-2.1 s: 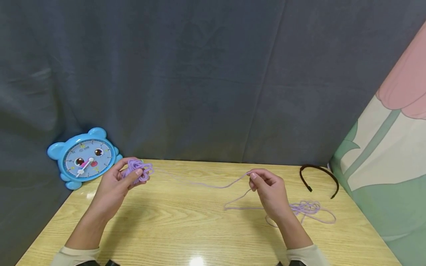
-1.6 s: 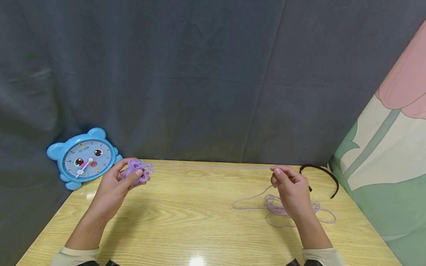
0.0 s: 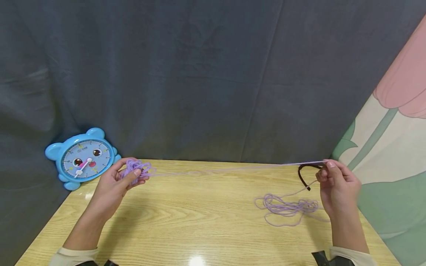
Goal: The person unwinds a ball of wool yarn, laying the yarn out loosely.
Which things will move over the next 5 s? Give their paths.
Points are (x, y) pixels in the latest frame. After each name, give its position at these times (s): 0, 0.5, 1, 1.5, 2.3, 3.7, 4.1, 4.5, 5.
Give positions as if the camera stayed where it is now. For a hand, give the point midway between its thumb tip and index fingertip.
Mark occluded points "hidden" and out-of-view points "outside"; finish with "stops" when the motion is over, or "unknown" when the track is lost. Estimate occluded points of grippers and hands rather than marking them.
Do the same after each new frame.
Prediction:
right hand: (330, 163) (351, 163) (371, 168) (354, 169) (301, 164) (184, 177) (169, 182) (170, 187) (192, 181)

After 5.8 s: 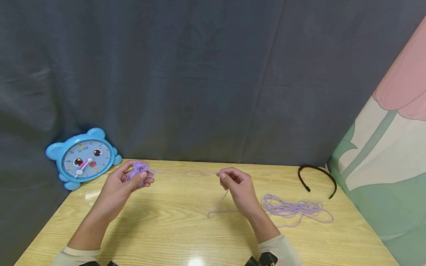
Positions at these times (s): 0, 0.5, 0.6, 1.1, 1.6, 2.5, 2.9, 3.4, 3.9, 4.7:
right hand: (223, 176) (237, 176) (239, 176) (251, 173) (265, 169) (297, 161) (307, 165) (320, 166) (332, 166) (342, 166)

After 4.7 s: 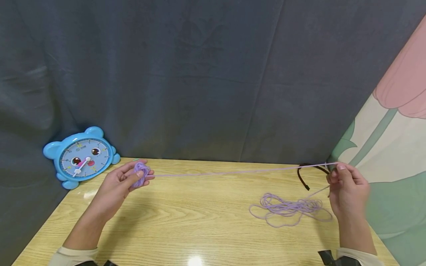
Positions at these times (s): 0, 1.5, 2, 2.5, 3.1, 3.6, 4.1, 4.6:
right hand: (342, 165) (346, 169) (280, 163) (225, 167) (178, 183) (172, 195) (192, 184) (211, 179)

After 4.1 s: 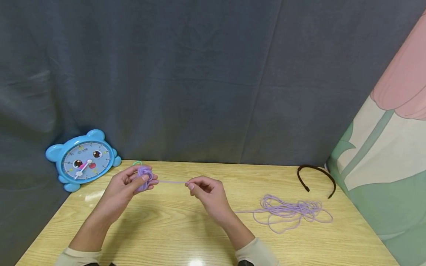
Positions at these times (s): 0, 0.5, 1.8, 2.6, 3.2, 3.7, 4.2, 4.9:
right hand: (192, 186) (211, 180) (250, 174) (282, 166) (299, 163) (303, 162) (306, 162) (330, 160)

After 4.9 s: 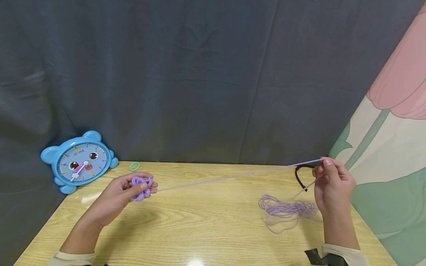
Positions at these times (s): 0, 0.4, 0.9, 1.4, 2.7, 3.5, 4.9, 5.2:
right hand: (328, 160) (343, 160) (363, 163) (382, 167) (305, 169) (215, 176) (175, 203) (187, 196)

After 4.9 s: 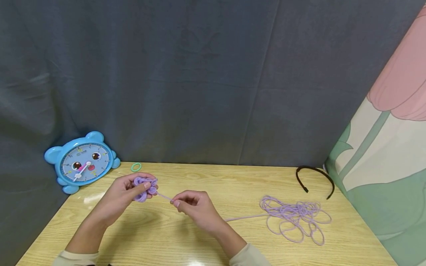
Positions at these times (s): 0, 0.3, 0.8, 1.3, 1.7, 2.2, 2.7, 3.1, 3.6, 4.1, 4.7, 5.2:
right hand: (177, 203) (189, 196) (212, 187) (230, 182) (246, 177) (263, 174) (282, 169) (302, 166) (326, 164) (349, 164) (384, 171) (388, 173)

